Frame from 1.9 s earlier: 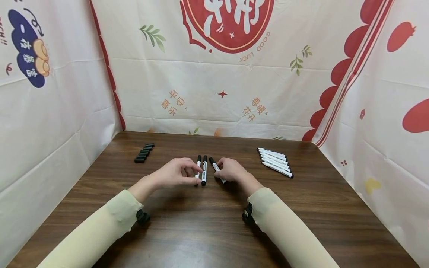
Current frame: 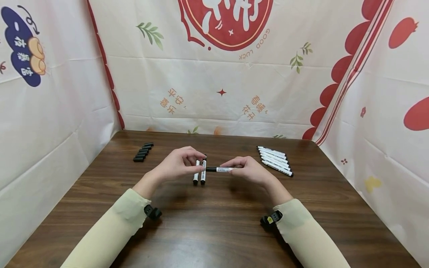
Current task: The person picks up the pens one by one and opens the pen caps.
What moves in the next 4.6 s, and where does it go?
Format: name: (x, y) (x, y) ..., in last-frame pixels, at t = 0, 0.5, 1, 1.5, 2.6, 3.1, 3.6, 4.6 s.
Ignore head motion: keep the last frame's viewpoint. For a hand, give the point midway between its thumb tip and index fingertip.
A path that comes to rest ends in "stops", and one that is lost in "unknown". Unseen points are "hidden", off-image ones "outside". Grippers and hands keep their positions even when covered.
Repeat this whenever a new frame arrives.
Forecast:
white marker pen: (228, 170) (223, 166) (223, 166) (224, 163) (228, 161) (241, 160) (253, 166) (274, 175)
black pen cap: (211, 170) (205, 165) (204, 163) (205, 162) (198, 155) (179, 149) (154, 153) (138, 165)
left hand: (211, 165) (215, 168) (217, 166) (218, 164) (209, 155) (190, 150) (163, 154) (144, 165)
right hand: (232, 169) (226, 166) (224, 165) (226, 163) (233, 162) (246, 160) (260, 167) (284, 178)

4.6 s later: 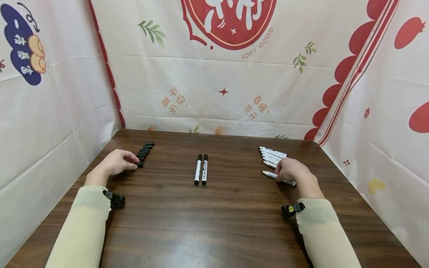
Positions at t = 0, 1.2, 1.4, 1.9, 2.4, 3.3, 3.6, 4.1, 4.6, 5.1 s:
white marker pen: (204, 172) (204, 172) (204, 172) (204, 172) (204, 172) (204, 172) (204, 172) (209, 171) (221, 164) (226, 150)
black pen cap: (206, 157) (206, 157) (206, 157) (206, 157) (206, 157) (206, 157) (205, 157) (205, 157) (208, 155) (211, 149)
left hand: (145, 165) (143, 163) (143, 163) (144, 161) (167, 154) (202, 163) (203, 164) (204, 164) (206, 165) (211, 159)
right hand: (286, 179) (285, 172) (285, 171) (283, 170) (263, 162) (220, 164) (213, 168) (217, 171) (226, 164) (234, 151)

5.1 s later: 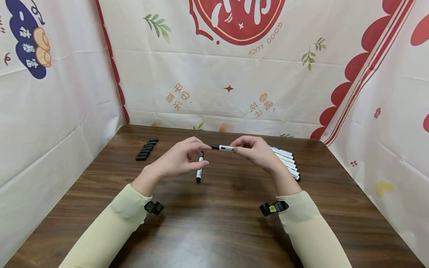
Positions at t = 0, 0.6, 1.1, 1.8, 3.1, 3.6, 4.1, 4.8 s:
black pen cap: (215, 147) (209, 151) stops

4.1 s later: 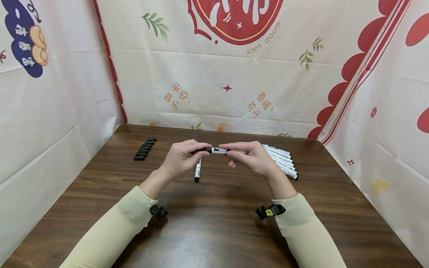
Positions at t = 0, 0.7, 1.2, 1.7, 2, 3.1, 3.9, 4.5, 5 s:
white marker pen: (227, 151) (228, 151) (227, 150) (227, 146) (253, 135) (268, 159) (276, 173) stops
black pen cap: (206, 150) (207, 151) (207, 150) (204, 144) (190, 132) (161, 138) (139, 159) stops
left hand: (217, 151) (217, 152) (216, 151) (210, 144) (197, 132) (170, 137) (148, 156) (143, 162) (142, 162)
right hand: (231, 151) (233, 151) (232, 151) (241, 145) (261, 136) (274, 160) (287, 176) stops

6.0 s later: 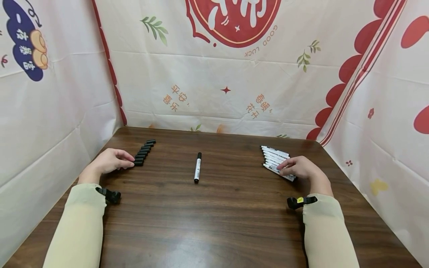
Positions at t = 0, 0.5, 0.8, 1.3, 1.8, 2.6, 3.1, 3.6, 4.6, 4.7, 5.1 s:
white marker pen: (198, 170) (198, 170) (198, 170) (198, 170) (198, 170) (198, 171) (209, 160) (226, 156) stops
black pen cap: (199, 156) (199, 156) (199, 156) (199, 156) (199, 156) (199, 155) (198, 155) (210, 154) (207, 154) stops
left hand: (141, 163) (141, 163) (141, 159) (164, 153) (187, 157) (190, 159) (192, 159) (201, 158) (216, 157) stops
right hand: (285, 172) (285, 171) (284, 167) (257, 156) (226, 158) (206, 168) (216, 162) (231, 156) (230, 154) stops

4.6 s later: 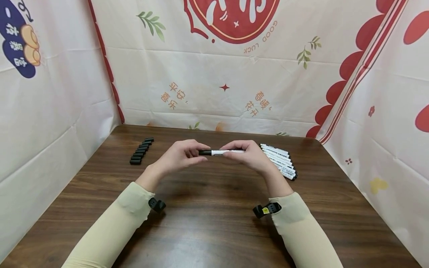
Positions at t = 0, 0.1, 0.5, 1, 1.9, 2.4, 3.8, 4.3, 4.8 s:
white marker pen: (227, 153) (226, 153) (224, 153) (225, 152) (223, 152) (224, 153) (242, 144) (247, 142) (249, 143)
black pen cap: (205, 153) (204, 153) (204, 153) (203, 151) (203, 151) (203, 152) (187, 136) (181, 136) (169, 137)
left hand: (214, 156) (214, 155) (214, 154) (214, 152) (212, 152) (214, 154) (196, 136) (189, 137) (177, 138)
right hand: (229, 153) (228, 153) (227, 151) (227, 152) (227, 152) (229, 151) (246, 144) (252, 141) (255, 143)

